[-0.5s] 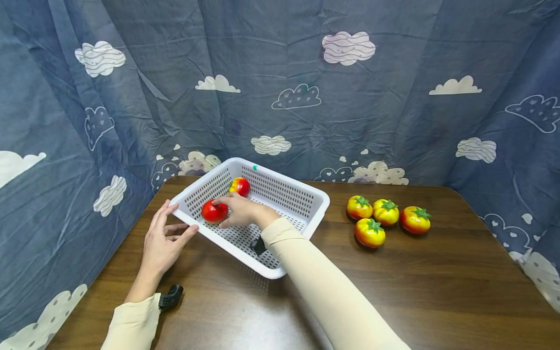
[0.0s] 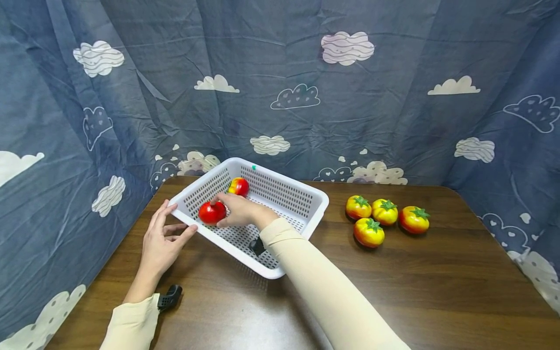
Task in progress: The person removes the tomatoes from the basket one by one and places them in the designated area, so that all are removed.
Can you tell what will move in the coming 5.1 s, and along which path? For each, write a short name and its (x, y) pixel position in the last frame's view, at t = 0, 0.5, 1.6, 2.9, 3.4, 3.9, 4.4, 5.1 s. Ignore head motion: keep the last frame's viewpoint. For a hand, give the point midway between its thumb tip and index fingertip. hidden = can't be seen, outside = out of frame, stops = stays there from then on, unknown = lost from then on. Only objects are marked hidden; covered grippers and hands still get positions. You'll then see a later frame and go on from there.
red and yellow tomato: (212, 212) (207, 217) (217, 225) (237, 213) (251, 207) (266, 209) (288, 208) (307, 207)
right hand: (224, 215) (218, 220) (228, 225) (242, 213) (259, 207) (275, 206) (297, 204) (315, 203)

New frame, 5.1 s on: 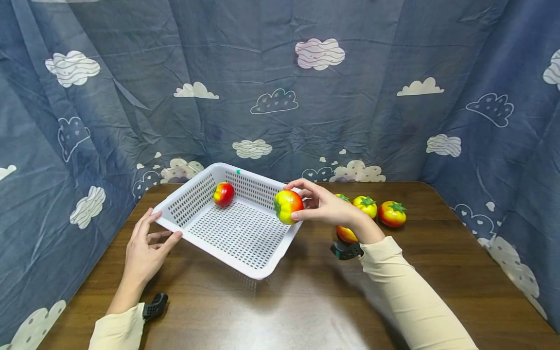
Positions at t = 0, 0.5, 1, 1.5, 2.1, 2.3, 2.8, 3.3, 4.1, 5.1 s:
red and yellow tomato: (289, 207) (299, 210) (307, 212) (321, 217) (335, 220) (340, 221) (348, 221) (363, 217) (377, 220) (380, 226)
right hand: (296, 203) (306, 205) (317, 207) (328, 210) (344, 215) (349, 217) (358, 215) (373, 213) (387, 217) (391, 222)

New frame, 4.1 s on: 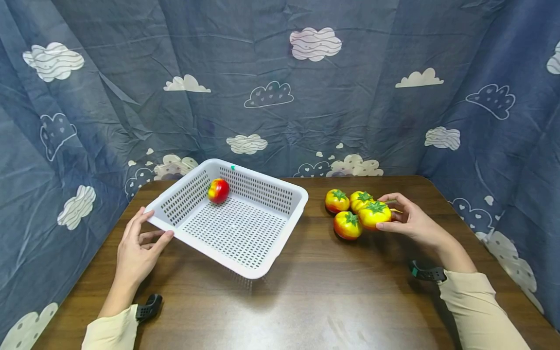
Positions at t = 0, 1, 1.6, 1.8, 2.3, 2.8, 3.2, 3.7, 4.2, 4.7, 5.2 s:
red and yellow tomato: (374, 216) (378, 222) (376, 225) (378, 226) (377, 229) stops
right hand: (385, 213) (388, 217) (388, 220) (389, 221) (389, 225) (386, 227) (387, 226) (387, 225) (389, 226) (389, 217) (371, 201)

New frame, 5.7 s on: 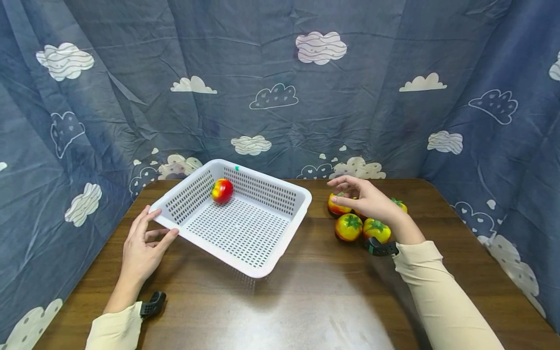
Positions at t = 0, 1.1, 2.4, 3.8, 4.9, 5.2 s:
red and yellow tomato: (223, 191) (223, 191) (221, 191) (219, 193) (214, 197) (212, 199)
right hand: (337, 192) (271, 186) (237, 194) (223, 197) (222, 202) (221, 203)

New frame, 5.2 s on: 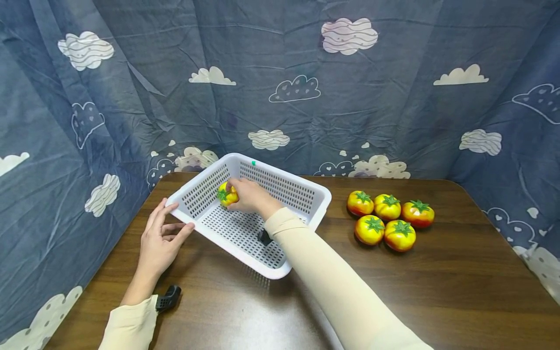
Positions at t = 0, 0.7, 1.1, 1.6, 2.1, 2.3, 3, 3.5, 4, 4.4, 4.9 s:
red and yellow tomato: (227, 194) (225, 198) (222, 203) (221, 205) (222, 206) (222, 206) (220, 207) (217, 214) (218, 215) (225, 210) (242, 209)
right hand: (237, 199) (234, 199) (232, 202) (230, 205) (232, 202) (232, 201) (230, 205) (225, 211) (225, 212) (232, 207) (251, 206)

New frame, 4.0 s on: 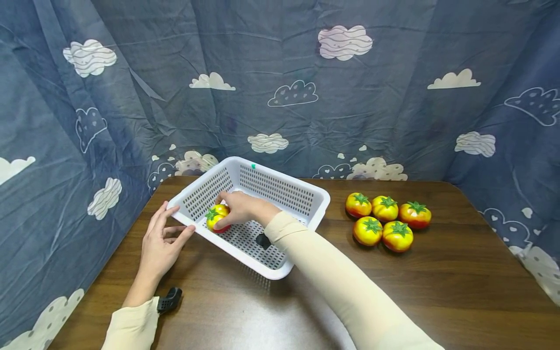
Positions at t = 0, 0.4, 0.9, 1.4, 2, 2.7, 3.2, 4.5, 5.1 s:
red and yellow tomato: (219, 218) (225, 213) (242, 211) (260, 218) (271, 216) (285, 218) (290, 220) (309, 218) (321, 218)
right hand: (226, 214) (233, 210) (251, 208) (267, 215) (278, 214) (290, 215) (296, 216) (316, 213) (327, 214)

